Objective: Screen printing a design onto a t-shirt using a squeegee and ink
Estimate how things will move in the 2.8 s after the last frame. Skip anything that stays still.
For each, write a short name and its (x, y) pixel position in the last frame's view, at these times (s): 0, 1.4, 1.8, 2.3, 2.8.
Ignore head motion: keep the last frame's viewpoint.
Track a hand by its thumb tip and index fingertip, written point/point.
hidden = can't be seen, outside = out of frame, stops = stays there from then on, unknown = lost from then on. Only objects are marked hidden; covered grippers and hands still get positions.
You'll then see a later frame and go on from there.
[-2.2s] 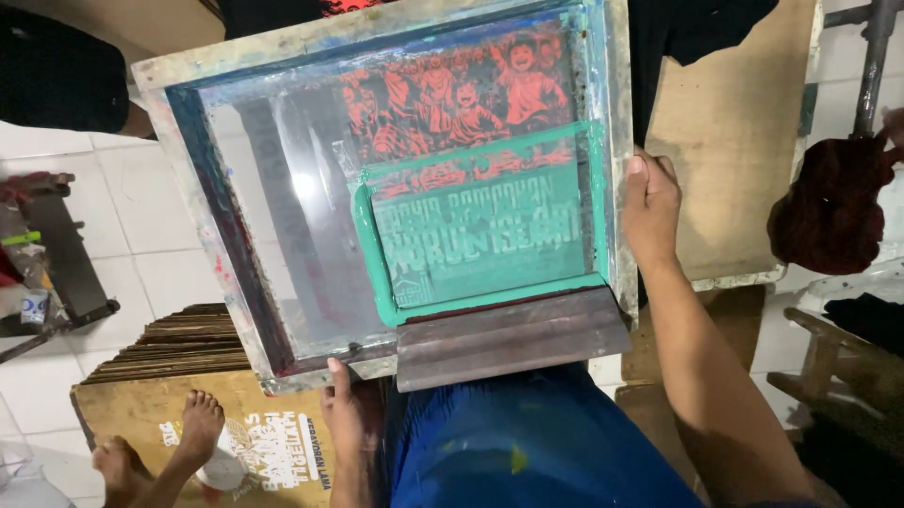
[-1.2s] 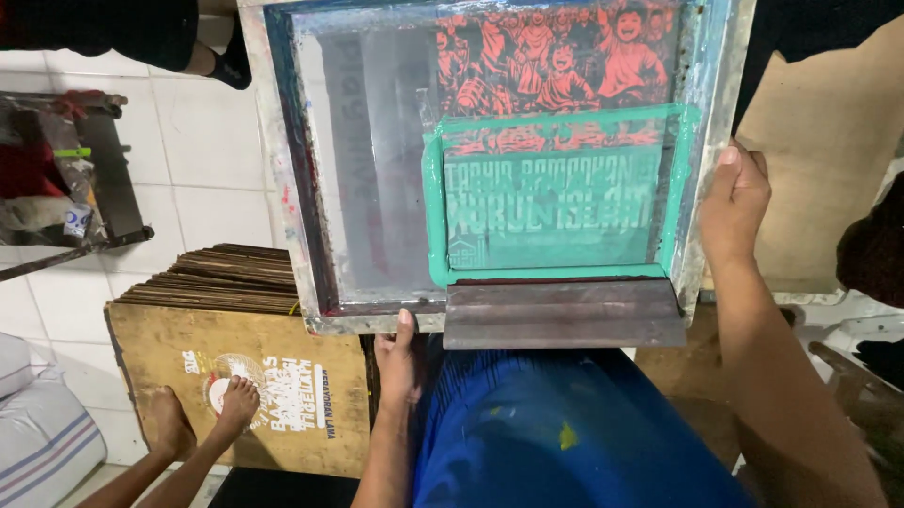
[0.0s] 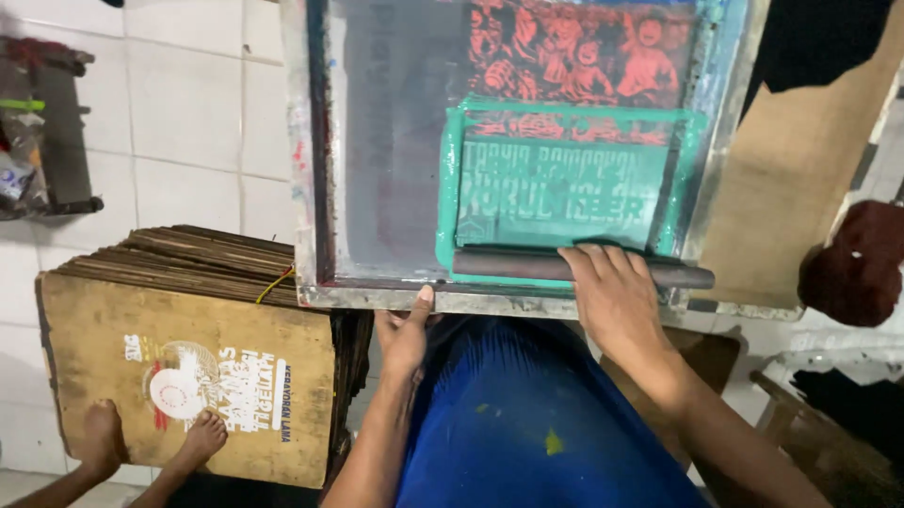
dark brown squeegee: (579, 267) (602, 124) (573, 256) (599, 143) (572, 282)
right hand: (573, 284)/(562, 262) (601, 145)/(579, 114) (578, 254)/(558, 241) (591, 160)/(578, 135) (565, 287)/(553, 275)

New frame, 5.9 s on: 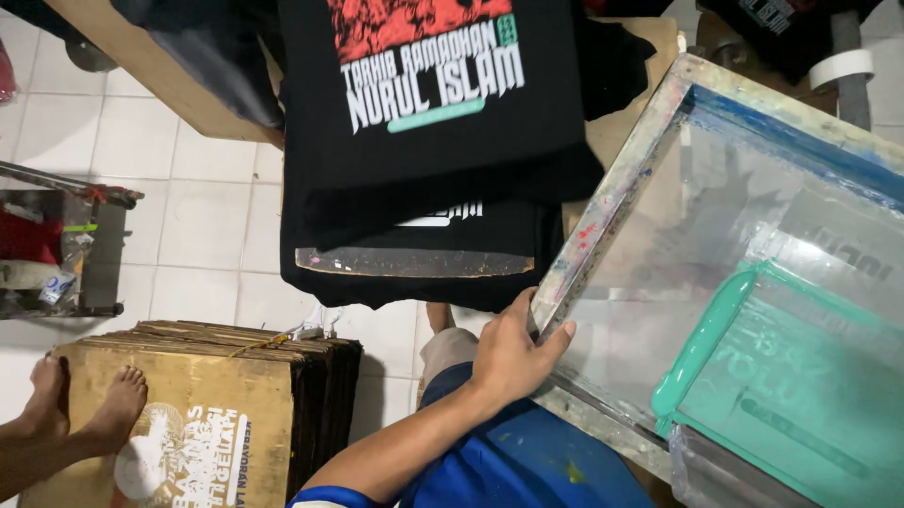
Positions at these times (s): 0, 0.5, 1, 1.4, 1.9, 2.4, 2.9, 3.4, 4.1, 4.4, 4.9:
screen printing frame: (784, 303) (655, 179) (417, 160) (372, 154) (373, 155) (374, 158) (381, 160) (381, 155) (378, 155) (378, 157) (371, 143)
left hand: (575, 329)/(539, 293) (465, 235)/(444, 215) (240, 223)/(241, 225) (237, 232)/(231, 242) (239, 239)/(234, 248) (239, 240)/(231, 245) (238, 242)/(231, 244) (230, 228)/(231, 233) stops

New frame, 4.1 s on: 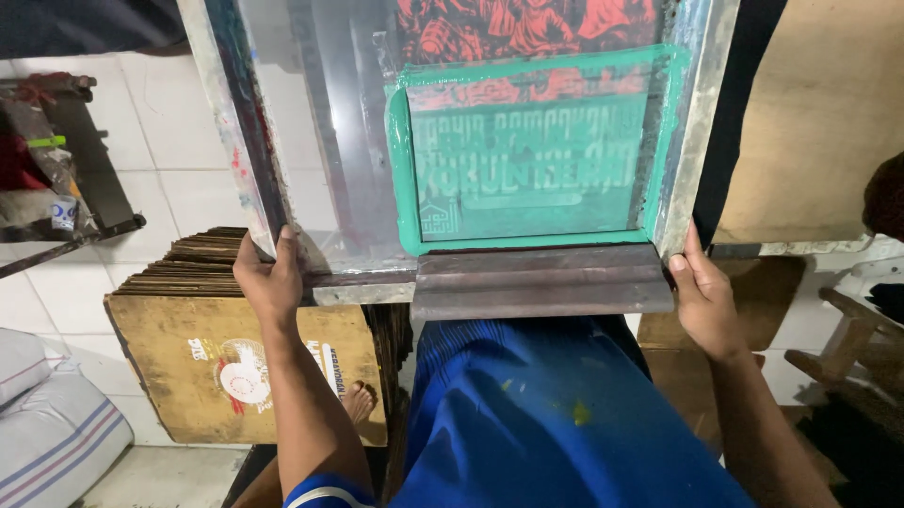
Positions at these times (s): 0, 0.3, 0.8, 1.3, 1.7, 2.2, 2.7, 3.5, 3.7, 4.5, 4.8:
left hand: (284, 228)/(285, 240) (283, 229)/(281, 234) (287, 230)/(281, 232) (291, 227)/(281, 225) (283, 233)/(260, 223) (345, 275)/(352, 265) (347, 280)/(359, 284) (352, 278)/(352, 315) stops
right hand: (678, 261)/(696, 221) (677, 261)/(696, 220) (749, 161)/(738, 139) (719, 108)/(738, 66) (718, 108)/(732, 66) (720, 109)/(737, 63) stops

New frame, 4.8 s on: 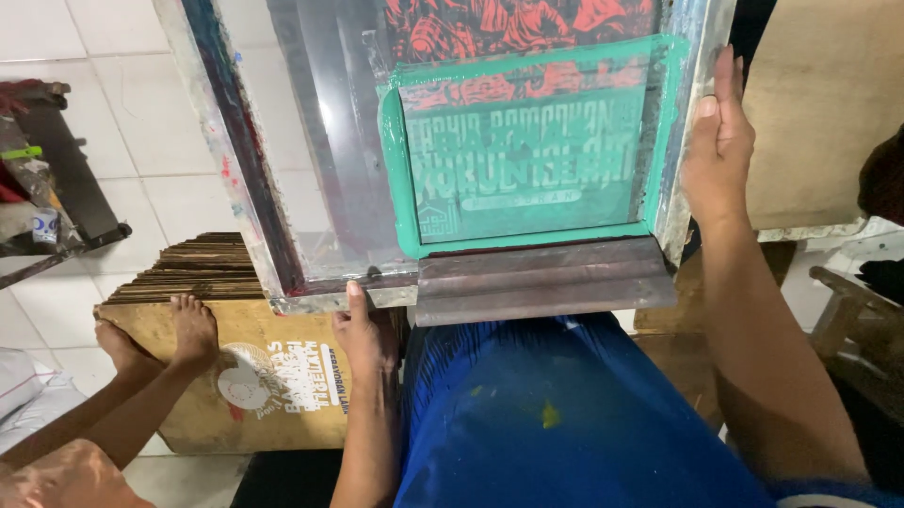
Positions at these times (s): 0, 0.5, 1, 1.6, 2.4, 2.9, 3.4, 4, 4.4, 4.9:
screen printing frame: (455, 110) (446, 102) (440, 98) (444, 106) (460, 111) (458, 113) (453, 111) (452, 107) (447, 110) (443, 112)
left hand: (350, 285)/(352, 318) (357, 287)/(364, 302) (384, 287)/(380, 317) (384, 288)/(387, 301) (389, 288)/(384, 280) (403, 290)/(389, 279) (401, 288)/(384, 286) (402, 288)/(397, 286) (401, 289)/(394, 282) (402, 286)/(401, 290)

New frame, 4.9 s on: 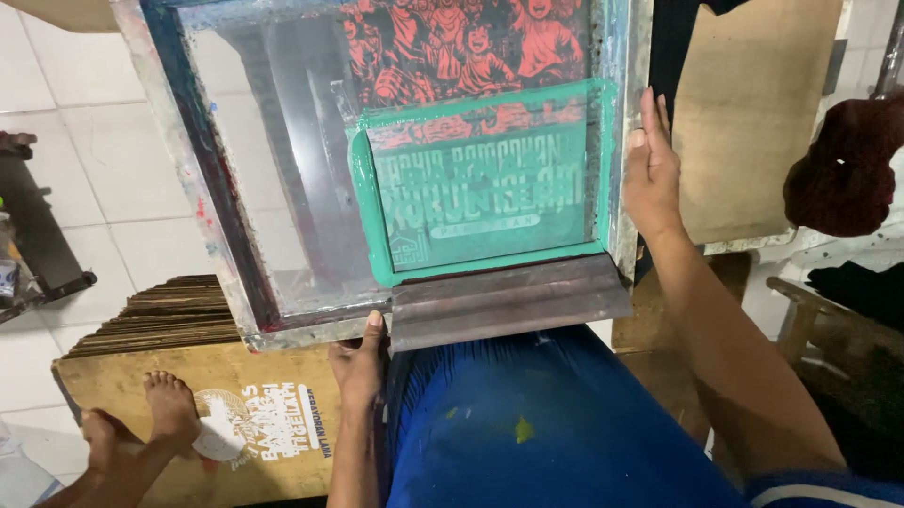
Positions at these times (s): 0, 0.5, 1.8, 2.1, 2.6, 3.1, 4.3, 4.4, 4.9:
screen printing frame: (407, 148) (410, 146) (424, 142) (422, 143) (428, 141) (421, 143) (425, 141) (423, 145) (417, 143)
dark brown squeegee: (508, 302) (508, 302) (509, 302) (513, 282) (535, 282) (505, 146) (501, 243) (500, 274) (494, 138)
left hand: (376, 313)/(376, 318) (381, 309)/(366, 314) (382, 310)/(362, 308) (382, 307)/(364, 310) (384, 310)/(357, 308) stops
right hand: (641, 139)/(649, 95) (639, 137)/(648, 94) (504, 336)/(489, 284) (512, 310)/(495, 285) (524, 296)/(514, 282) (506, 159)/(500, 139) (504, 246)/(491, 237) (505, 272)/(492, 262) (511, 150)/(492, 130)

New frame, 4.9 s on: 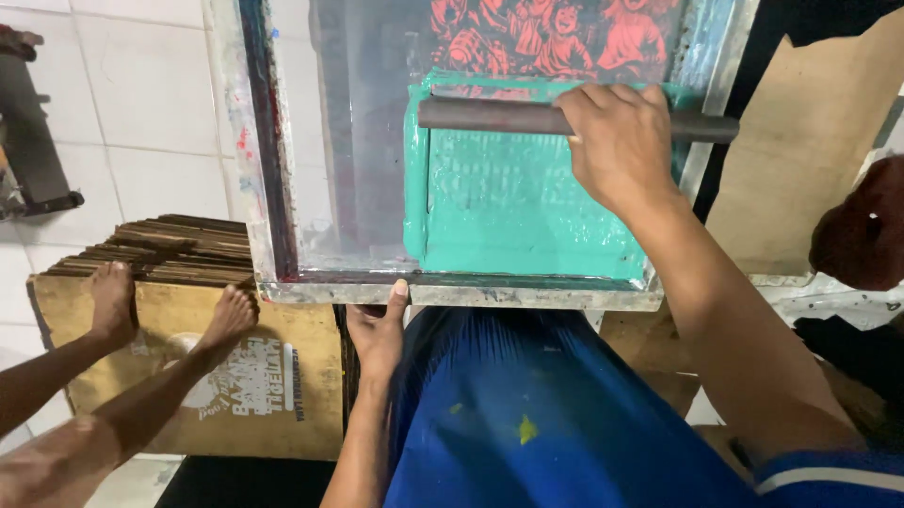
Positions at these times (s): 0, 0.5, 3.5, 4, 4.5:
screen printing frame: (473, 116) (479, 117) outside (517, 129) (460, 108)
dark brown squeegee: (576, 120) (554, 252) (563, 305) stops
left hand: (403, 285)/(376, 271) (407, 282)/(375, 272) (613, 332)/(568, 264) (290, 208)/(282, 215) (269, 216)/(265, 231)
right hand: (576, 139)/(564, 114) (551, 250)/(540, 243) unknown

